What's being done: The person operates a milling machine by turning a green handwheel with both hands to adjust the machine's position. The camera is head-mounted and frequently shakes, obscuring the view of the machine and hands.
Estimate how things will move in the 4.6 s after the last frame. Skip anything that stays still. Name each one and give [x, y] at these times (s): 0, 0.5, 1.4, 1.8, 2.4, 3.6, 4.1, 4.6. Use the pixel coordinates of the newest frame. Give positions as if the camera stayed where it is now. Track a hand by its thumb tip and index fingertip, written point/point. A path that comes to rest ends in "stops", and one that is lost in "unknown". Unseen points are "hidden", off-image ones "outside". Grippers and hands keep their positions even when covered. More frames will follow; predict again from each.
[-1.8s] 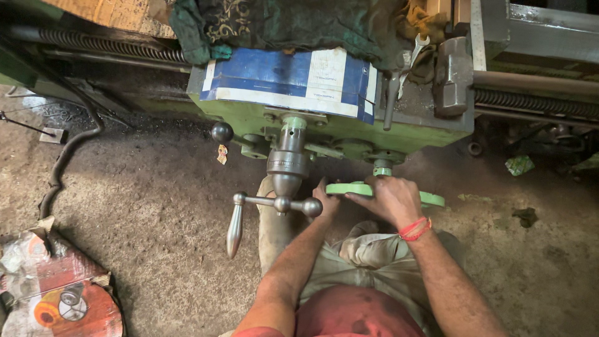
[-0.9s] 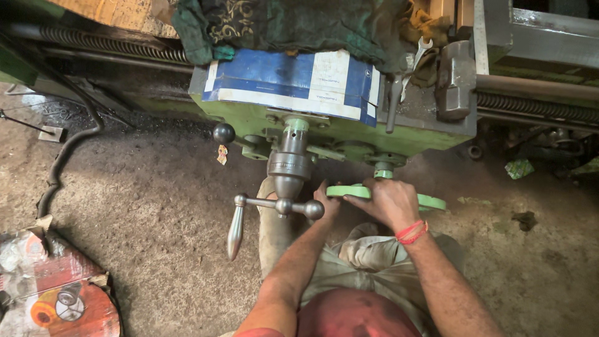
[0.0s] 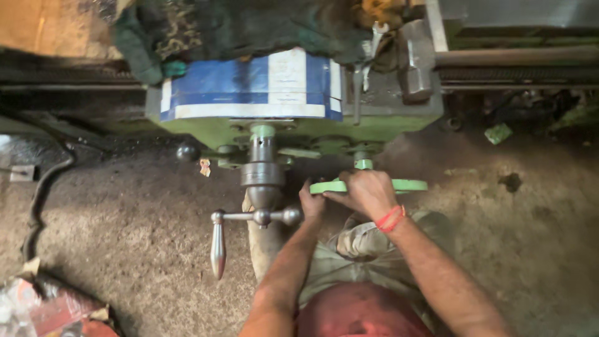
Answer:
green handwheel: [368, 187] [371, 186] [362, 187] [362, 184] [364, 184] [362, 181] [361, 179] [359, 178]
left hand: [321, 185]/[313, 179] [328, 190]/[320, 175] [323, 176]/[313, 185] stops
right hand: [328, 195]/[347, 185] [327, 195]/[346, 185] [363, 194]/[382, 175] [362, 192]/[384, 173] [362, 192]/[388, 171] [356, 191]/[381, 172] stops

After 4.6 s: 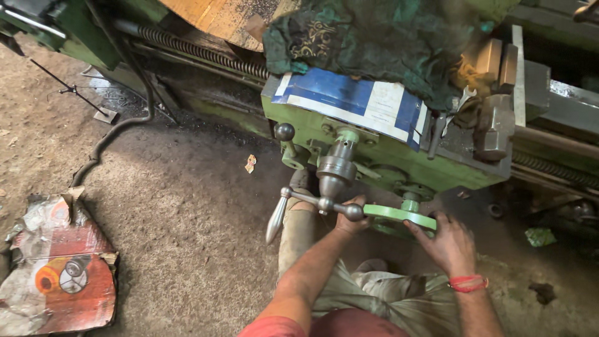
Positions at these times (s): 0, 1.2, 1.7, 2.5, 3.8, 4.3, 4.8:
right hand: [408, 226]/[434, 217] [405, 227]/[435, 222] [404, 227]/[434, 220] [402, 226]/[432, 220] [396, 224]/[427, 214] stops

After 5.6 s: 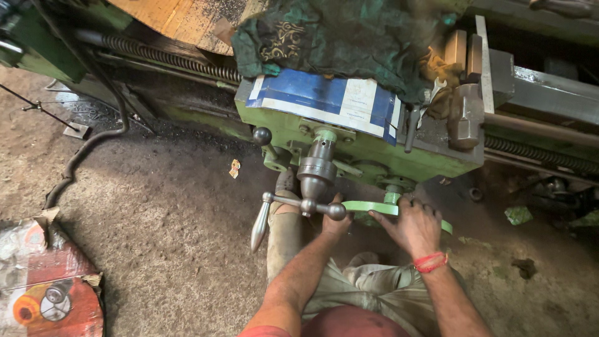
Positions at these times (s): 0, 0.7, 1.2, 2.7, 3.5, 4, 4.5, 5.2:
left hand: [353, 210]/[340, 193] [370, 211]/[365, 200] [369, 212]/[363, 199] [367, 209]/[356, 205] [367, 207]/[356, 205] [368, 205]/[355, 206] stops
right hand: [372, 215]/[403, 205] [368, 214]/[398, 208] [392, 219]/[407, 204] [387, 218]/[406, 208] [384, 218]/[405, 210] [382, 218]/[403, 210] [380, 218]/[402, 210] [377, 217]/[400, 209]

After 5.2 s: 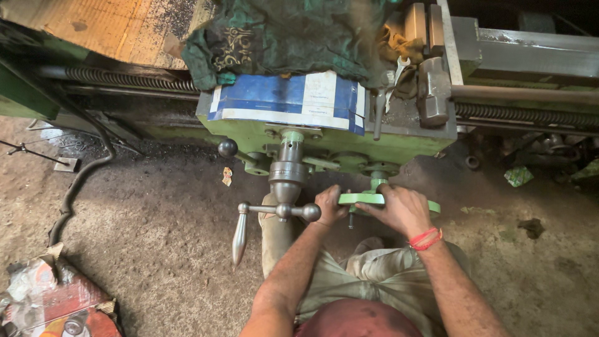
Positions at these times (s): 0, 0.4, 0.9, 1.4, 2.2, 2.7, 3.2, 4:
right hand: [358, 207]/[382, 194] [357, 207]/[381, 194] [355, 207]/[378, 193] [353, 206]/[376, 193] [350, 207]/[374, 194] [349, 206]/[372, 194] stops

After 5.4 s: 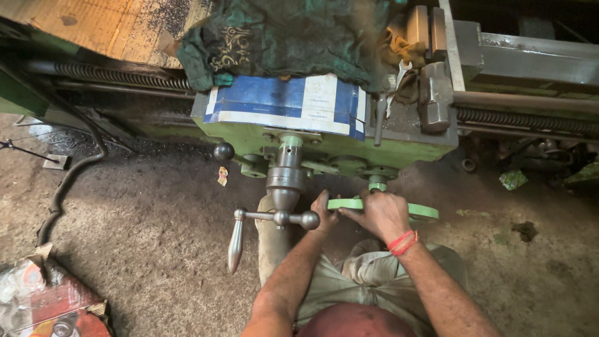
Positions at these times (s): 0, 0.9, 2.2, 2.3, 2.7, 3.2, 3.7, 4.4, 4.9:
left hand: [340, 197]/[330, 199] [339, 197]/[330, 198] [340, 200]/[327, 191] [340, 201]/[326, 188] [340, 202]/[327, 187] [368, 212]/[339, 185] [351, 201]/[323, 178] [349, 207]/[336, 190] [351, 205]/[335, 189]
right hand: [342, 210]/[367, 202] [340, 211]/[365, 202] [338, 210]/[362, 202] [339, 210]/[361, 201] [371, 211]/[385, 194] [390, 206]/[392, 196] [386, 205]/[392, 187] [384, 213]/[402, 206] [385, 208]/[402, 197]

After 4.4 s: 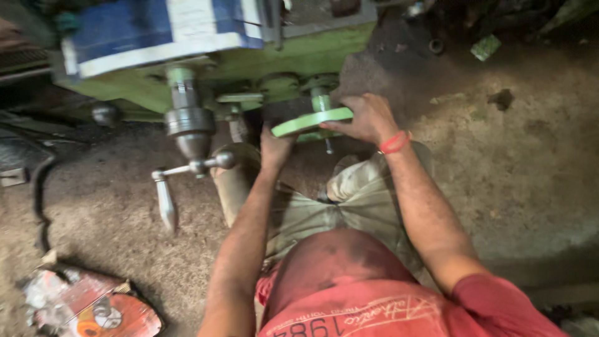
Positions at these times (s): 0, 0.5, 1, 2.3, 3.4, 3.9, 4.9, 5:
left hand: [298, 130]/[283, 117] [300, 127]/[282, 116] [298, 127]/[280, 115] [300, 127]/[286, 115] [295, 125]/[274, 116] [293, 128]/[281, 119] [291, 136]/[281, 127] [290, 138]/[277, 128]
right hand: [324, 123]/[346, 111] [326, 118]/[345, 101] [323, 119]/[343, 101] [319, 122]/[335, 102] [309, 125]/[326, 102] [307, 128]/[325, 105] [309, 135]/[328, 112] [309, 136]/[328, 111]

